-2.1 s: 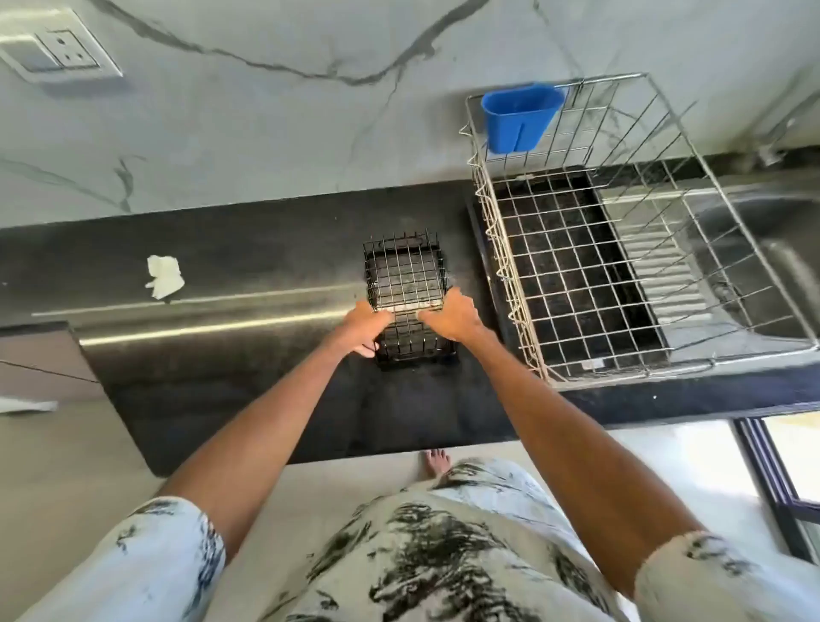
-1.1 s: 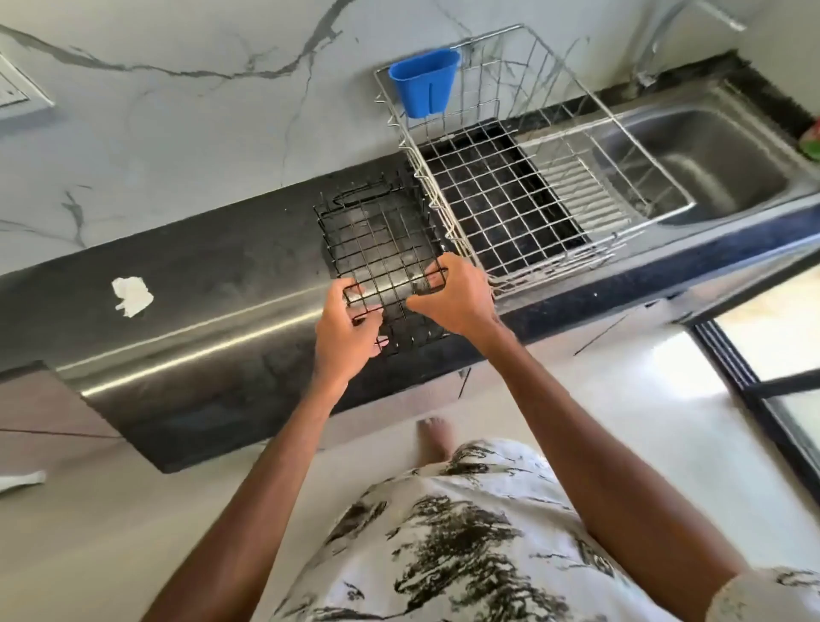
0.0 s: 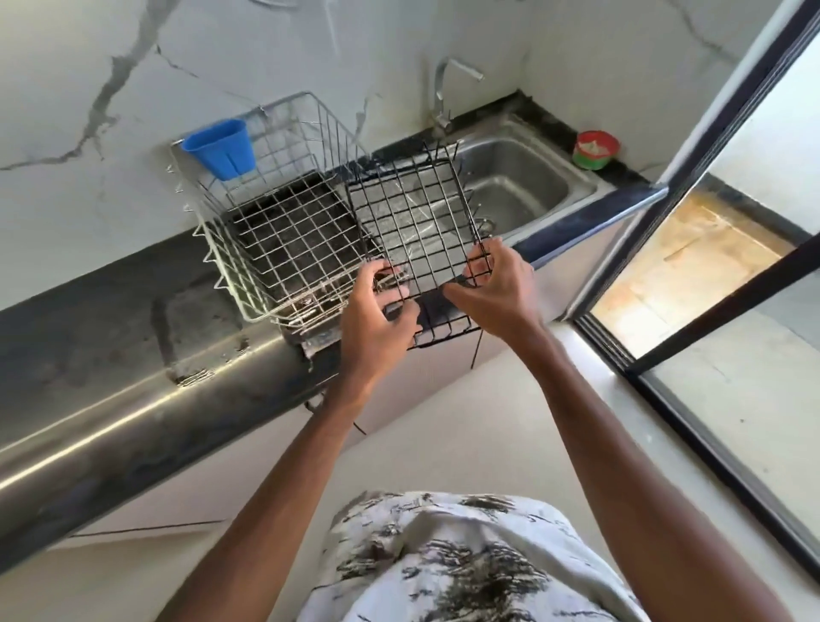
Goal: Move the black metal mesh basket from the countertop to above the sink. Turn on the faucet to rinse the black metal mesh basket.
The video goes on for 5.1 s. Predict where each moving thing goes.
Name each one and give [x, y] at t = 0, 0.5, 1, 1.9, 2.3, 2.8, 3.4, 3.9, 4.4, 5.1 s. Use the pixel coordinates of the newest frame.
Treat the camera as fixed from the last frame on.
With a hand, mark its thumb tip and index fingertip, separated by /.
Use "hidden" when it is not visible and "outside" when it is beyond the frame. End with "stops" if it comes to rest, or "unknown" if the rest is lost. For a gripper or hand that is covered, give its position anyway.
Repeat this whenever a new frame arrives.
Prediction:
black metal mesh basket: [422, 240] [468, 180] [485, 121] [491, 133] [493, 134] [492, 139] [492, 147] [500, 134] [496, 142] [493, 144]
left hand: [412, 300]/[384, 260] [463, 225]/[438, 194] [484, 150]/[459, 129] [473, 129]/[459, 159] [474, 145]/[481, 143] [474, 152]/[471, 151] [502, 164]/[494, 152] [456, 142]/[454, 141] [446, 136]/[457, 114] [468, 120]/[473, 131]
right hand: [448, 285]/[469, 264] [490, 217]/[506, 201] [505, 140]/[518, 129] [508, 134]/[512, 127] [512, 144]/[514, 137] [507, 106]/[507, 119] [502, 119]/[502, 131] [505, 127]/[503, 130] [500, 136]/[500, 137] [500, 136]/[495, 137]

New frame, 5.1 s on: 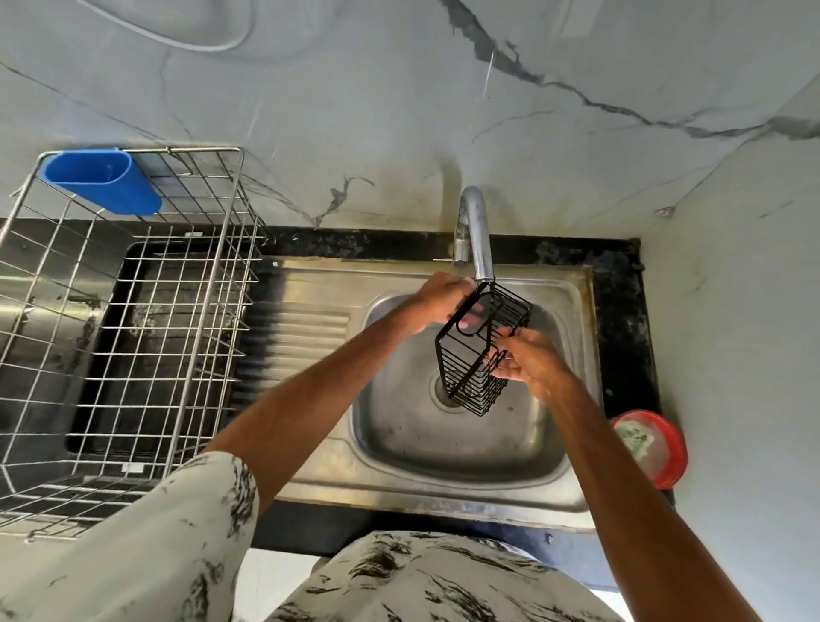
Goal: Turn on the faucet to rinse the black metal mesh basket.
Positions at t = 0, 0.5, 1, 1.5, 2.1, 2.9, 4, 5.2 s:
black metal mesh basket: [480, 346] [480, 342] [490, 332] [486, 337] [472, 351] [459, 343] [459, 338] [474, 313]
left hand: [470, 289]/[472, 303] [484, 282]/[487, 294] [466, 302]/[480, 294] [479, 284]/[487, 290] [468, 278]/[479, 294] [468, 302]/[478, 318] [447, 302]/[462, 309] [445, 285]/[459, 285]
right hand: [494, 344]/[494, 336] [493, 350]/[499, 336] [507, 326]/[513, 317] [509, 315]/[511, 312] [492, 338]/[490, 332] [469, 295]/[470, 288] [442, 323]/[466, 287] [427, 356]/[450, 304]

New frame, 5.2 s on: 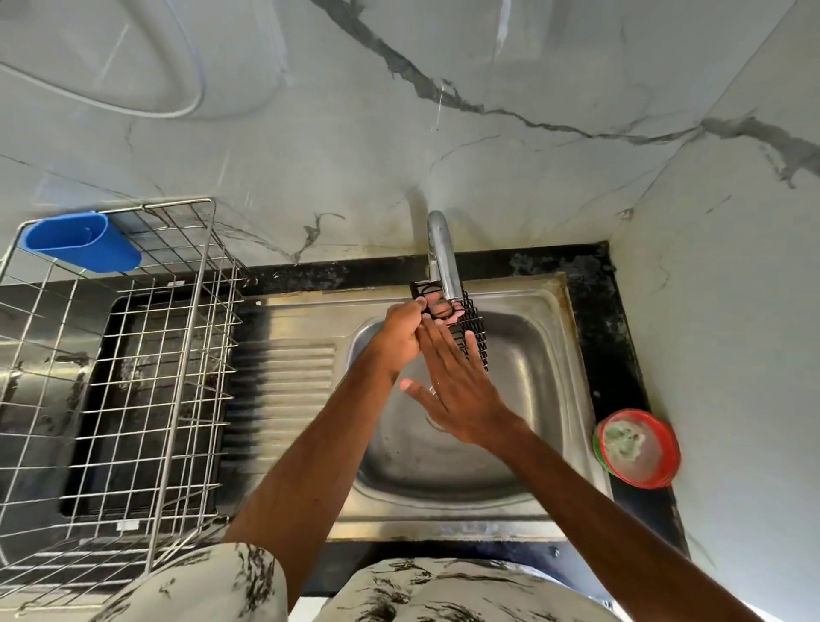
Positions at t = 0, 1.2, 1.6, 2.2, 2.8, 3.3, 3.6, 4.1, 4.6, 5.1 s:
black metal mesh basket: [452, 331] [431, 354] [445, 359] [439, 358] [423, 347] [435, 355] [438, 351] [446, 346] stops
left hand: [421, 307]/[435, 305] [405, 320]/[418, 317] [416, 321]/[432, 321] [412, 324]/[428, 325] [397, 319]/[409, 313] [408, 321]/[422, 317] [411, 323]/[425, 320] [426, 314]/[410, 334] [452, 333]/[421, 334] [439, 323]/[413, 335]
right hand: [406, 379]/[425, 325] [435, 340]/[438, 310] [418, 292]/[430, 300] [405, 320]/[436, 287] [435, 328]/[443, 303] [438, 293]/[447, 324] [440, 311]/[445, 326] [447, 305]/[465, 315] [439, 305]/[461, 321] [459, 325]/[459, 315]

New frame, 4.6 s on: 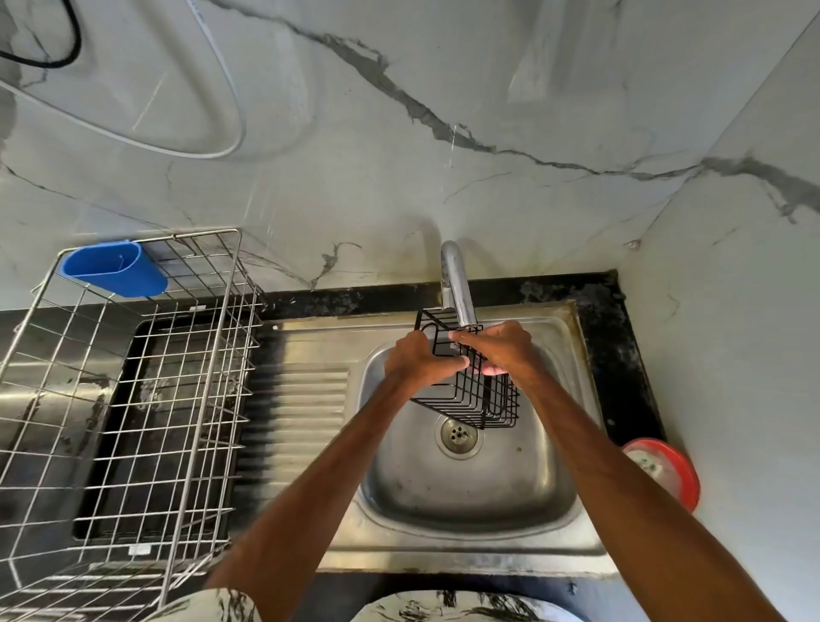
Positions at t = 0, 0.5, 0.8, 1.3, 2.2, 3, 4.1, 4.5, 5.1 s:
black metal mesh basket: [464, 371] [464, 372] [459, 376] [461, 375] [455, 370] [442, 371] [483, 350] stops
left hand: [465, 359]/[435, 360] [453, 348]/[427, 360] [442, 357]/[423, 363] [445, 351]/[414, 363] [437, 344]/[400, 364] [421, 349]/[386, 367] [464, 316]/[428, 335] [461, 313]/[432, 320] [461, 315]/[433, 317]
right hand: [453, 331]/[473, 346] [472, 351]/[471, 341] [440, 343]/[439, 319] [449, 340]/[451, 321] [445, 347]/[448, 320] [471, 347]/[478, 328] [439, 380]/[459, 334] [435, 347]/[470, 314] [428, 371]/[466, 330]

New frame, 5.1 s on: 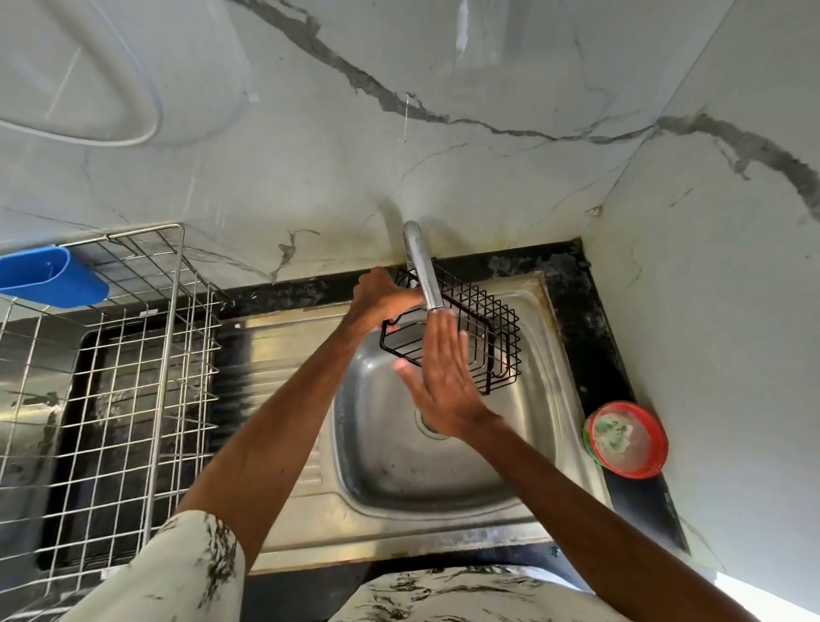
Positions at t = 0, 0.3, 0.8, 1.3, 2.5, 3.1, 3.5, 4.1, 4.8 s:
black metal mesh basket: [452, 330] [444, 325] [427, 344] [417, 356] [410, 351] [410, 342] [405, 343] [397, 348] [384, 354]
left hand: [429, 297]/[400, 302] [427, 292]/[392, 304] [399, 307]/[370, 343] [385, 331]/[360, 359] [382, 334]/[356, 356] [371, 315]/[352, 341] [366, 316]/[347, 336] [359, 325]/[336, 348] [355, 337]/[327, 356]
right hand: [398, 359]/[434, 313] [424, 372]/[446, 322] [387, 373]/[399, 321] [403, 391]/[416, 338] [435, 307]/[467, 297] [380, 396]/[396, 344] [403, 363]/[431, 318] [390, 330]/[406, 302] [408, 307]/[430, 300]

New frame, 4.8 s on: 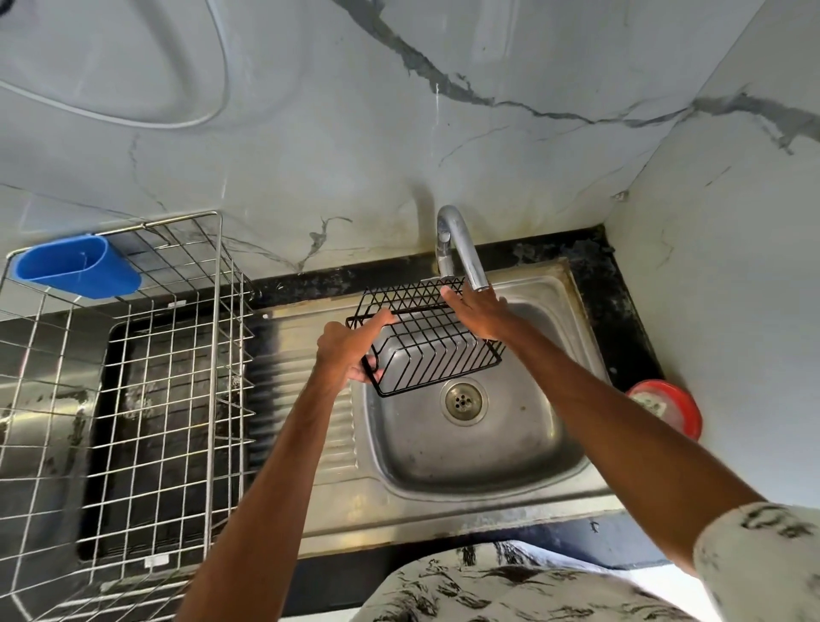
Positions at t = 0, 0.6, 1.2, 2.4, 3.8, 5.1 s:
black metal mesh basket: [425, 336] [429, 342] [444, 350] [432, 346] [470, 333] [450, 330]
left hand: [399, 319]/[366, 340] [411, 324]/[382, 348] [440, 374]/[398, 316] [410, 379]/[411, 314] [450, 327]/[431, 349] [428, 319]/[407, 348]
right hand: [445, 291]/[462, 285] [479, 330]/[501, 311] [468, 339]/[486, 333] [463, 374]/[454, 375] [446, 316]/[463, 288] [459, 314]/[462, 287]

